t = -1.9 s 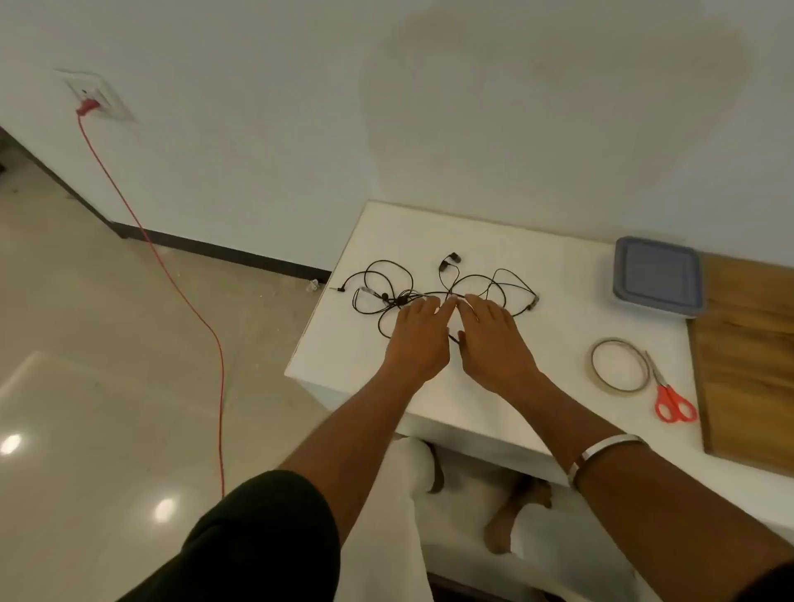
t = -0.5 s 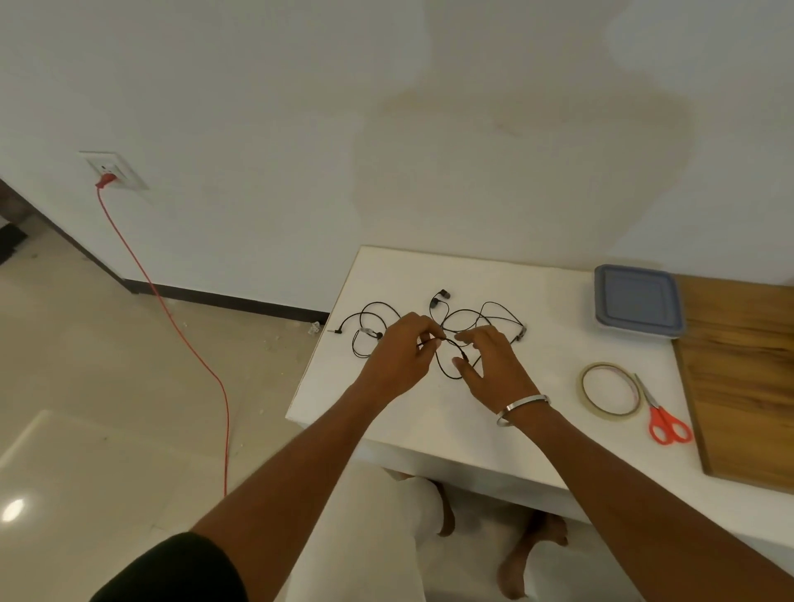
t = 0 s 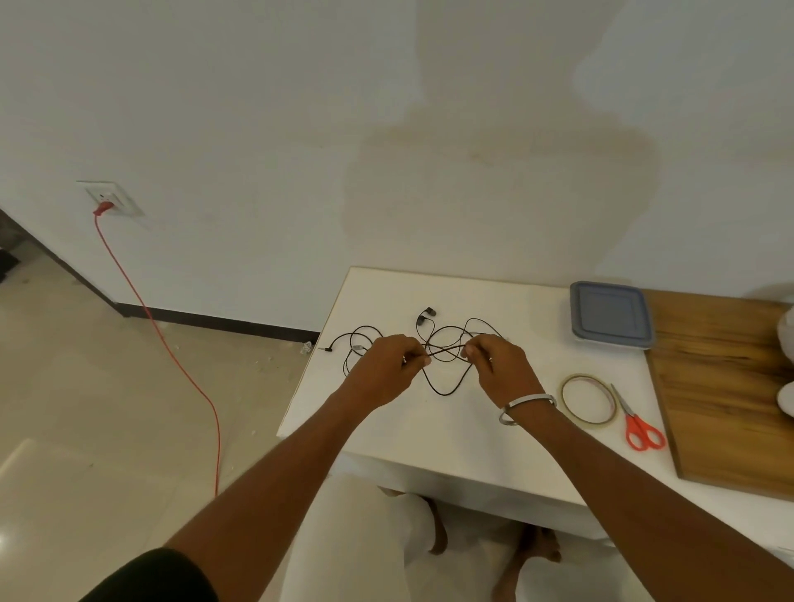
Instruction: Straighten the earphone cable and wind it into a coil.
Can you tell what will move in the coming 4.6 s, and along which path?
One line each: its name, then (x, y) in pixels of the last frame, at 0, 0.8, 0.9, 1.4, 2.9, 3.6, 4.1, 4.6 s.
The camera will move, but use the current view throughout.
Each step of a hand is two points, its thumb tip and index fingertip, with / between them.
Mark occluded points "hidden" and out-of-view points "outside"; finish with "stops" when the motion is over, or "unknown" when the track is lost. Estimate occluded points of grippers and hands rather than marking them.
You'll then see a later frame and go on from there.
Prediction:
black wired earphones: (449, 344) (457, 339) (454, 341) (467, 337) (458, 269) (478, 283) (461, 298) (474, 312)
black wired earphones: (361, 344) (365, 359) (364, 358) (407, 376) (414, 339) (419, 332) (425, 347) (438, 350)
left hand: (423, 356)/(422, 361) (455, 340)/(457, 345) (453, 340)/(456, 346) (436, 338)/(436, 349) (407, 297)/(408, 292) (440, 281)/(445, 276) (452, 293)/(458, 288) (436, 324)/(450, 318)
right hand: (474, 345)/(466, 354) (451, 351)/(460, 300) (462, 347)/(451, 321) (525, 336)/(498, 324) (570, 220)/(554, 230) (541, 320)/(526, 317) (461, 291)/(456, 282) (487, 273)/(481, 280)

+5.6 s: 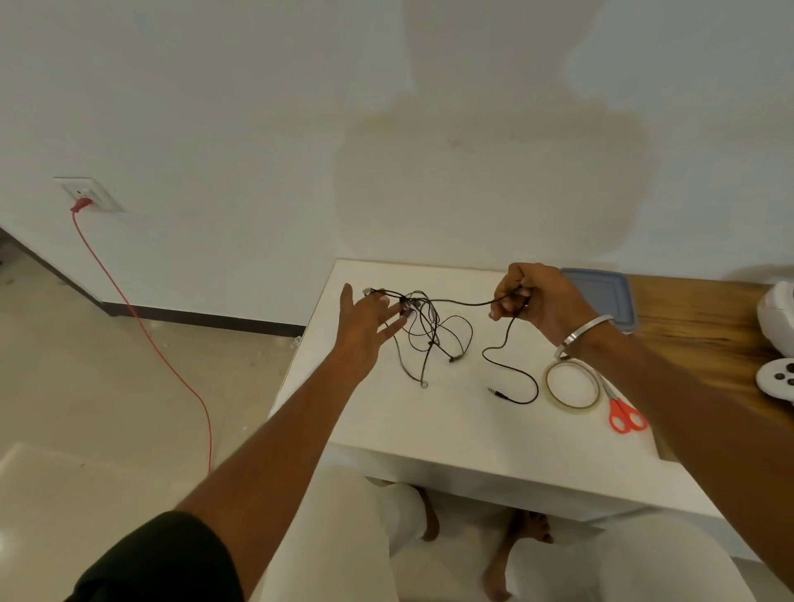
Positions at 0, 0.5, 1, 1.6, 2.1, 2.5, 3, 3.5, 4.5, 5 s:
black wired earphones: (481, 304) (486, 313) (490, 289) (459, 290) (468, 278) (457, 300) (451, 296) (469, 289) (499, 324) (507, 321)
black wired earphones: (413, 333) (447, 360) (409, 353) (406, 371) (403, 348) (407, 352) (438, 361) (443, 353) (341, 352) (341, 352)
left hand: (395, 303)/(363, 285) (462, 342)/(466, 302) (442, 295)/(448, 304) (454, 291)/(453, 298) (426, 291)/(433, 300) (455, 297)/(457, 302) (442, 315)/(448, 312) (431, 314)/(446, 293) (436, 318)/(449, 305) (495, 311)/(498, 297)
right hand: (516, 291)/(515, 296) (511, 274)/(513, 288) (544, 280)/(539, 298) (469, 283)/(458, 286) (519, 290)/(510, 288) (456, 303)/(450, 303) (468, 280)/(459, 290) (501, 272)/(492, 285) (523, 264)/(518, 275) (534, 260)/(523, 270)

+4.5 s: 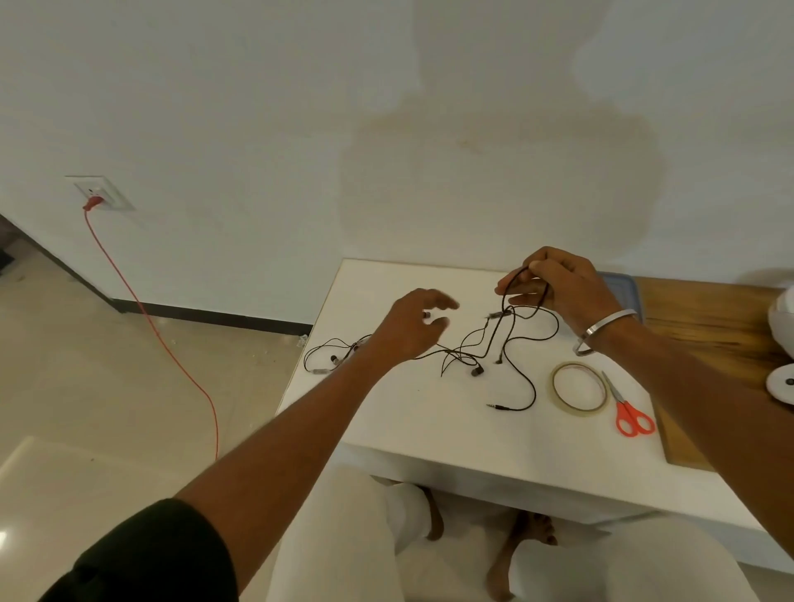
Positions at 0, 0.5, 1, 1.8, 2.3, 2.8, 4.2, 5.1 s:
black wired earphones: (506, 325) (514, 322) (490, 315) (514, 314) (510, 300) (506, 313) (512, 329) (517, 362)
left hand: (442, 319)/(455, 306) (501, 313)/(505, 299) (467, 270)/(470, 250) (503, 325)/(504, 293) (490, 279)/(498, 282) (498, 285)/(502, 287) (490, 281)/(487, 296) (479, 310)/(493, 326)
right hand: (531, 266)/(525, 277) (542, 262)/(530, 272) (551, 286)/(544, 298) (564, 252)/(565, 264) (565, 307)/(559, 319) (500, 294)/(496, 294) (510, 275)/(498, 291) (495, 310)/(488, 321)

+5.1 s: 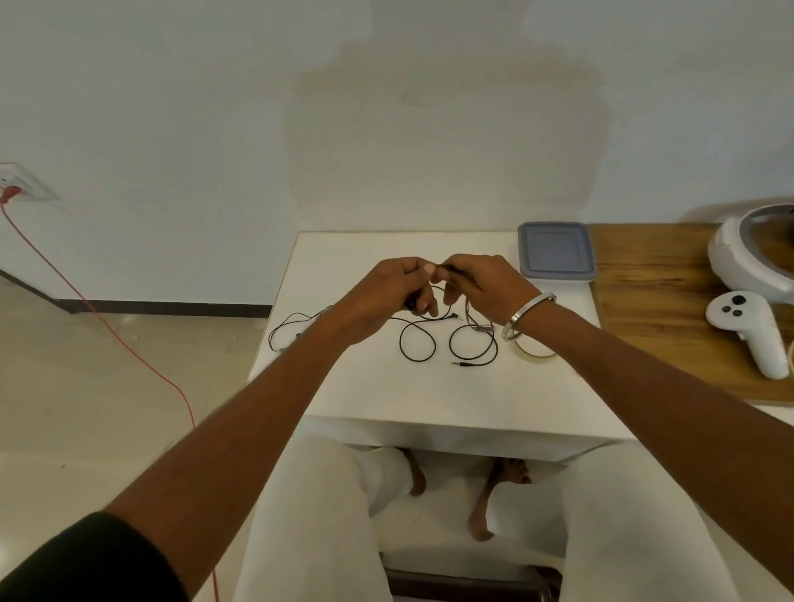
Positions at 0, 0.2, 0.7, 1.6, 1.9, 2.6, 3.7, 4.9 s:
black wired earphones: (471, 317) (471, 321) (457, 328) (428, 324) (433, 321) (432, 335) (413, 299) (419, 292)
left hand: (430, 269)/(444, 283) (436, 290)/(456, 300) (450, 291)/(480, 304) (416, 272)/(436, 270) (418, 315)/(430, 325) (434, 304)/(460, 317) (404, 249)/(424, 228) (401, 242)/(442, 236)
right hand: (447, 268)/(441, 280) (453, 269)/(441, 283) (442, 286)/(431, 307) (427, 336)/(429, 348) (435, 313)/(435, 323) (439, 298)/(435, 307) (418, 336)/(410, 349) (440, 306)/(439, 326)

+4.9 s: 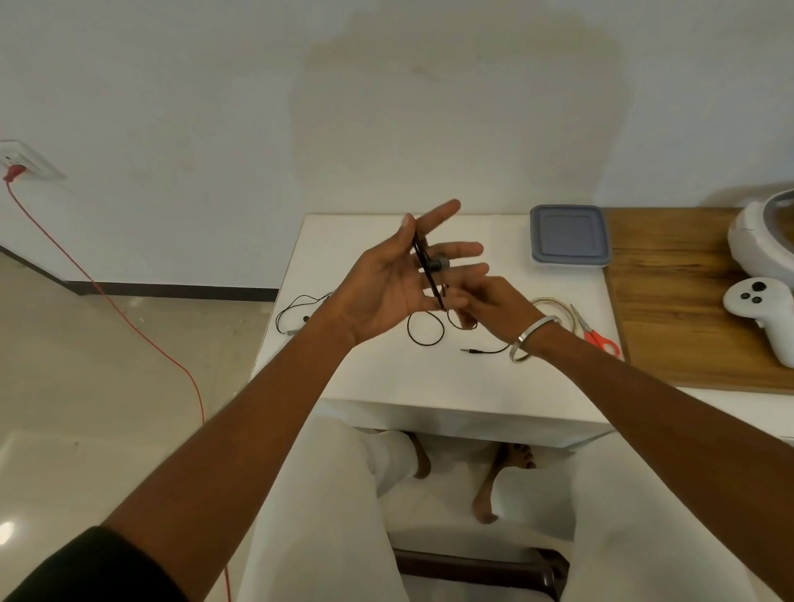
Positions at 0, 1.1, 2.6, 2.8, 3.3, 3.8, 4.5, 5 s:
black wired earphones: (431, 273) (444, 332) (420, 295) (420, 307) (418, 332) (427, 326) (425, 315) (422, 309)
left hand: (413, 221)/(456, 215) (456, 306)/(472, 337) (429, 283)/(439, 298) (426, 294)/(439, 321) (427, 307)/(413, 340) (435, 288)/(405, 315) (420, 276)/(394, 303) (410, 272)/(386, 297)
right hand: (452, 289)/(451, 308) (456, 275)/(456, 296) (439, 297)/(434, 312) (442, 297)/(438, 310) (446, 293)/(443, 301) (447, 293)/(438, 299) (446, 305)/(433, 303) (437, 317)/(431, 306)

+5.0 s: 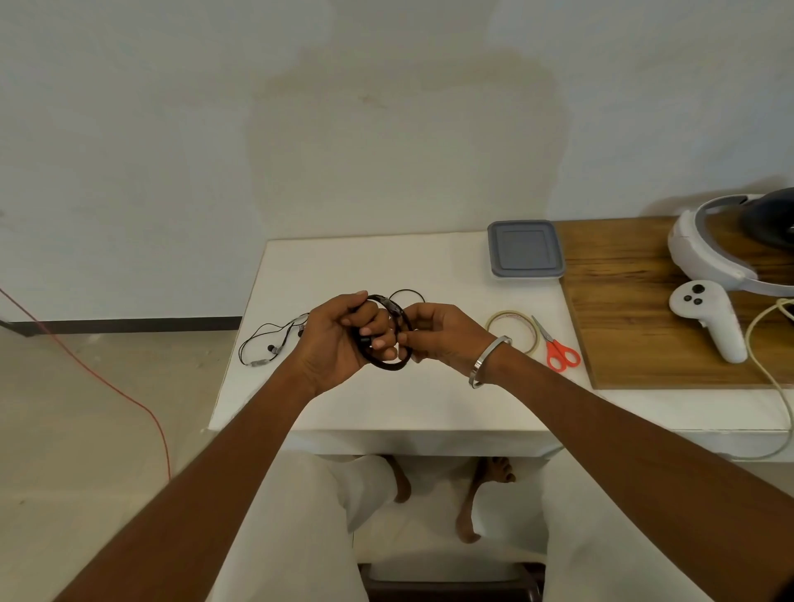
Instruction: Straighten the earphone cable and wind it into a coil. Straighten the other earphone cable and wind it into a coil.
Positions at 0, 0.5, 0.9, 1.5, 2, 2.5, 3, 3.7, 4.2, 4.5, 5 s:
black wired earphones: (383, 333) (384, 333) (392, 322) (444, 291) (461, 283) (455, 284) (442, 280) (449, 284) stops
black wired earphones: (283, 334) (283, 334) (283, 334) (283, 334) (283, 334) (283, 334) (283, 334) (329, 254) (281, 224) (272, 235) (258, 210)
left hand: (368, 297)/(345, 324) (368, 303)/(355, 329) (373, 298)/(374, 320) (417, 287)/(425, 293) (437, 276)/(438, 278) (439, 276)/(434, 273) (385, 297)/(381, 287) (392, 330)/(389, 328) (373, 303)/(372, 302) (356, 311)/(357, 309) (343, 305)/(359, 300)
right hand: (399, 339)/(392, 329) (398, 346)/(394, 325) (421, 325)/(405, 307) (462, 283)/(455, 279) (475, 278)/(476, 279) (471, 283)/(476, 277) (450, 290)/(452, 281) (421, 333)/(413, 325) (401, 318)/(402, 288) (418, 324)/(411, 304) (416, 295)/(411, 291)

